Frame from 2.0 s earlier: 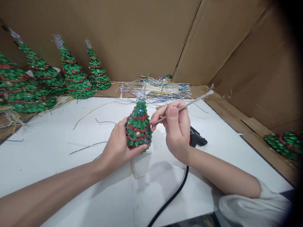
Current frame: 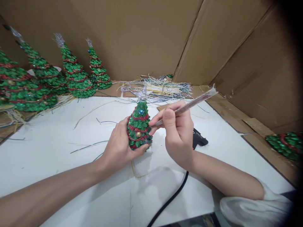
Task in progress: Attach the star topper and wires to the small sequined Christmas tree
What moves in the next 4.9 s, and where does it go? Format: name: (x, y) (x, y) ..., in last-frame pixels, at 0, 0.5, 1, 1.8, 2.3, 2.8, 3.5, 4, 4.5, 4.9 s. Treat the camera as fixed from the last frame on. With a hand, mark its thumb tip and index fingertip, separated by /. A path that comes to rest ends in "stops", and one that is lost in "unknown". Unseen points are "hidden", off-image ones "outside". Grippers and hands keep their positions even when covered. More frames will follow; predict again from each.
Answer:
long red blade tool wrapped in tape: (182, 110) (183, 112) (181, 111) (177, 112) (174, 113) (183, 112) (185, 118) (173, 114) (192, 123) (190, 130)
right hand: (169, 111)/(166, 114) (168, 113)/(166, 115) (169, 111)/(165, 114) (167, 106)/(167, 111) (167, 106)/(166, 112) (175, 104)/(173, 110) (171, 114)/(169, 119) (168, 108)/(166, 114) (178, 121)/(173, 124) (168, 128)/(166, 128)

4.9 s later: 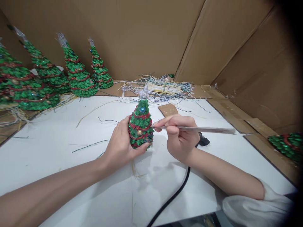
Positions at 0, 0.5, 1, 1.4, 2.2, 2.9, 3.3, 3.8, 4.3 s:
long red blade tool wrapped in tape: (192, 129) (182, 108) (175, 110) (201, 105) (174, 136) (160, 148) (166, 155) (158, 157) (160, 150)
right hand: (169, 127)/(167, 127) (169, 107)/(166, 113) (168, 104)/(167, 110) (191, 102)/(183, 108) (149, 129)/(149, 132) (149, 127)/(148, 130) (152, 128)/(149, 129) (148, 132)/(148, 138) (147, 131)/(150, 139)

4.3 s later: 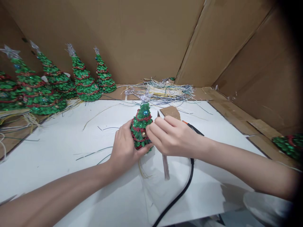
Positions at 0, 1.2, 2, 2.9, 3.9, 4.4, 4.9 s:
long red blade tool wrapped in tape: (164, 151) (190, 134) (180, 117) (195, 139) (189, 120) (181, 121) (174, 125)
left hand: (149, 143)/(136, 120) (149, 145)/(137, 122) (150, 145)/(142, 122) stops
right hand: (151, 133)/(154, 140) (164, 136)/(168, 138) (161, 120)/(168, 125) (162, 133)/(165, 140) (159, 124)/(171, 131) (162, 118)/(168, 126) (163, 119)/(164, 128)

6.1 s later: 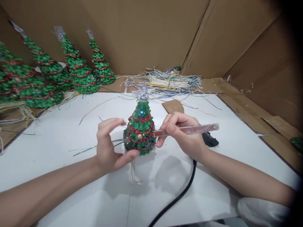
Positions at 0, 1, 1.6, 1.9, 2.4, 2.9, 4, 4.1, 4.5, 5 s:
long red blade tool wrapped in tape: (184, 131) (197, 152) (198, 139) (198, 130) (203, 140) (202, 140) (202, 157) (200, 159) (195, 172) (203, 144)
left hand: (140, 152)/(126, 122) (116, 132)/(120, 132) (129, 148)/(133, 148) (135, 148)/(139, 152) (138, 145)/(140, 147) (136, 147)/(140, 149) stops
right hand: (166, 125)/(169, 133) (169, 150)/(167, 143) (166, 130)/(169, 142) (164, 124)/(171, 139) (159, 134)/(173, 150) (160, 131)/(172, 146) (159, 137)/(173, 155) (159, 137)/(174, 154) (160, 144)/(169, 158) (162, 123)/(161, 139)

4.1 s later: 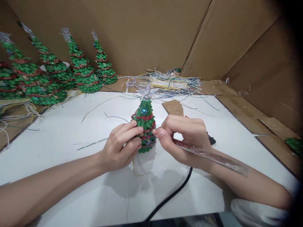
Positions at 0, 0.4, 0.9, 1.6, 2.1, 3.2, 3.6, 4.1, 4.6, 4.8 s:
long red blade tool wrapped in tape: (195, 150) (191, 162) (198, 137) (191, 161) (201, 152) (195, 121) (192, 122) (197, 142) (190, 117) (197, 127)
right hand: (159, 131)/(172, 146) (160, 138)/(168, 151) (161, 119)/(161, 133) (162, 135)/(155, 143) (178, 129)/(165, 139) (166, 107)/(159, 129) (170, 107)/(162, 126) (161, 121)/(158, 135) (166, 103)/(160, 124) (171, 111)/(163, 129)

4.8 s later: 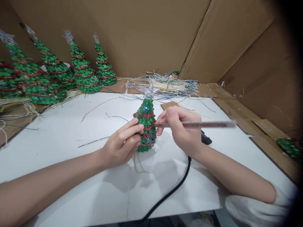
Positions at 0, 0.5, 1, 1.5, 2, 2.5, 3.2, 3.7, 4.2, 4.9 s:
small sequined Christmas tree with star: (145, 125) (145, 126) (145, 126) (146, 126) (146, 125) (146, 126) (146, 126) (146, 126) (145, 126) (142, 130)
long red blade tool wrapped in tape: (193, 125) (193, 142) (191, 118) (198, 145) (182, 177) (194, 137) (194, 134) (189, 159) (181, 171) (167, 122)
left hand: (137, 142)/(142, 141) (137, 142)/(142, 142) (137, 142)/(142, 142) (137, 142)/(143, 142) (137, 142)/(142, 141) (137, 142)/(142, 142) (137, 142)/(143, 143) (137, 143)/(142, 143) (137, 142)/(142, 142) (117, 114)/(119, 114)
right hand: (169, 110)/(161, 128) (158, 123)/(157, 137) (162, 107)/(159, 125) (163, 122)/(162, 136) (150, 152)/(157, 152) (158, 117)/(157, 132) (164, 118)/(161, 132) (159, 132)/(158, 143) (157, 141)/(158, 149) (164, 116)/(166, 118)

